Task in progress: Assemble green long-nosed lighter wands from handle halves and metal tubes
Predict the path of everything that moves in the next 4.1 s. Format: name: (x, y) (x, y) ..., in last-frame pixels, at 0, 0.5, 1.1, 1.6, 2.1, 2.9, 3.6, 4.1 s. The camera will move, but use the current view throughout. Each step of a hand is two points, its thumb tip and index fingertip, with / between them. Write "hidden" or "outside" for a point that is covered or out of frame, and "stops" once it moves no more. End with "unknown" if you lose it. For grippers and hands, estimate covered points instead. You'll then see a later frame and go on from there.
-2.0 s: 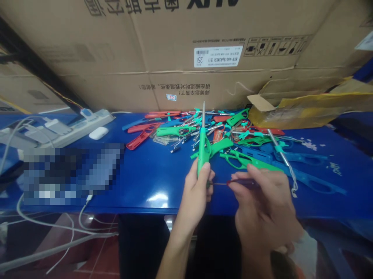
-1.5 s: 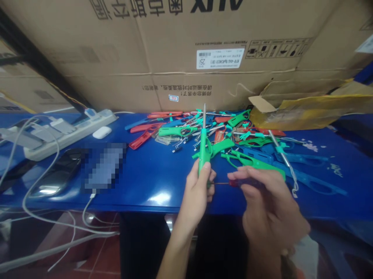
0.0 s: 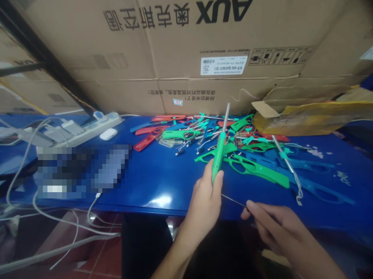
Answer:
assembled green lighter wand: (220, 150) (228, 148) (238, 146) (235, 149) (230, 152) (228, 153) (223, 151) (222, 151)
small screwdriver with clear and red handle: (247, 207) (249, 198) hidden hidden (224, 173) stops
right hand: (246, 203)/(242, 217) (253, 202)/(249, 206) (232, 174)/(229, 160) (237, 160)/(243, 174) (235, 165)/(236, 168) (236, 168)/(240, 172) (232, 167)/(234, 157) (235, 168)/(230, 157)

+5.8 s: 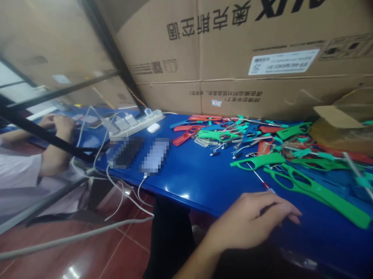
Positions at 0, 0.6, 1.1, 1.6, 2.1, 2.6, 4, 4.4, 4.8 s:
green handle half: (214, 135) (214, 135) (214, 135) (214, 135) (214, 135) hidden (254, 139) (288, 117) (299, 121)
left hand: (291, 206)/(311, 220) (245, 207)/(248, 193) (150, 153)/(152, 146) (152, 156)/(154, 152) (158, 161)/(165, 157) (227, 125)/(222, 129) (246, 130)/(251, 130) (243, 134)/(246, 127) (239, 138)/(238, 136)

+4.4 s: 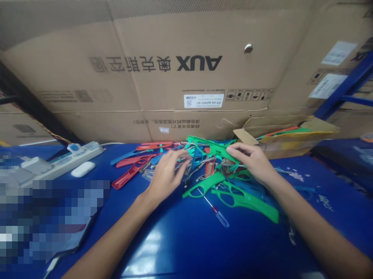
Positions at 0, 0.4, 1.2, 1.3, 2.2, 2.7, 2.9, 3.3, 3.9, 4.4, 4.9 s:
green handle half: (214, 148) (222, 151) (189, 208) stops
metal tube with teal collar and wires: hidden hidden (193, 160) (197, 157) (233, 154) (234, 154) (232, 155) (234, 155) (229, 166) (230, 168) (245, 157)
left hand: (188, 164)/(190, 157) (188, 166)/(188, 163) (182, 161)/(184, 160) (183, 159)/(187, 158) (200, 168)/(203, 163) (204, 172)/(206, 171) (204, 173)/(206, 175) (205, 173)/(205, 183) (205, 176)/(205, 190) (206, 178)/(205, 194) (200, 169)/(207, 176)
right hand: (228, 149)/(229, 154) (228, 156)/(224, 153) (210, 168)/(209, 175) (208, 170)/(209, 179) (222, 152)/(223, 160) (217, 160)/(215, 160) (216, 160)/(215, 164) (216, 161)/(215, 166) (209, 171)/(208, 172) (207, 175)/(205, 174) (215, 166)/(214, 172)

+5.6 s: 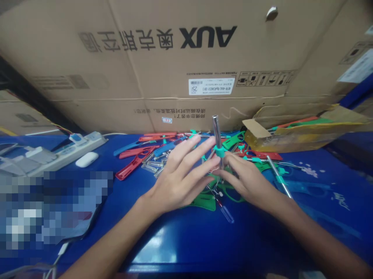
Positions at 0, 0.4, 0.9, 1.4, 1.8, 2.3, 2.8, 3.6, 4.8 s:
metal tube with teal collar and wires: (220, 150) (297, 122) (248, 137) (245, 139) (260, 132) (252, 129) (220, 146) (199, 163) (187, 174)
left hand: (208, 176)/(220, 158) (212, 180)/(223, 162) (207, 168)/(213, 167) (210, 173)/(215, 171) (211, 176)/(218, 171) (207, 169)/(211, 167) (186, 152)/(188, 148) (198, 166)/(203, 164) (194, 179)/(201, 175)
right hand: (216, 168)/(218, 169) (252, 141)/(251, 149) (226, 161)/(227, 167) (223, 159)/(227, 167) (230, 152)/(231, 157) (231, 148)/(236, 157) (214, 171)/(224, 181) (211, 171)/(209, 166) (205, 175)/(198, 173)

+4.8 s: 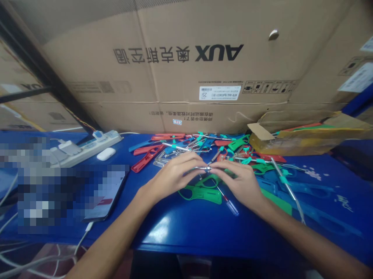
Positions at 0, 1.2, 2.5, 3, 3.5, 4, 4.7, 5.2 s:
metal tube with teal collar and wires: (197, 168) (177, 171) (161, 186) (166, 196) (162, 198) (161, 196) stops
left hand: (203, 172)/(210, 169) (187, 175)/(193, 173) (176, 189)/(182, 186) (183, 196)/(189, 189) (181, 195)/(185, 191) stops
right hand: (213, 170)/(207, 168) (208, 181)/(210, 176) (200, 196)/(204, 196) (209, 200)/(213, 199) (206, 199)/(210, 198) (206, 199)/(210, 198) (207, 196)/(209, 197) (207, 198)/(206, 201)

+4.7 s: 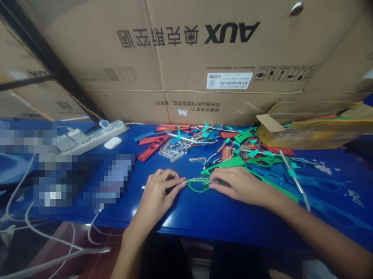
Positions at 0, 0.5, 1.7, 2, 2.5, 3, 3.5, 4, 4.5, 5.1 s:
left hand: (184, 185)/(189, 181) (185, 185)/(189, 182) (185, 185)/(189, 181) (185, 184)/(189, 181) (184, 184)/(188, 178) (186, 184)/(193, 178) (187, 182)/(190, 178) (189, 183)/(194, 179) (188, 184)/(194, 180) (201, 179)/(198, 178)
right hand: (211, 185)/(213, 187) (212, 187)/(210, 190) (212, 192)/(197, 183) (216, 186)/(200, 188) (210, 191)/(201, 180) (206, 184)/(202, 180) (204, 186)/(203, 181) (204, 182)/(205, 180) (204, 181)/(205, 182) (207, 185)/(207, 183)

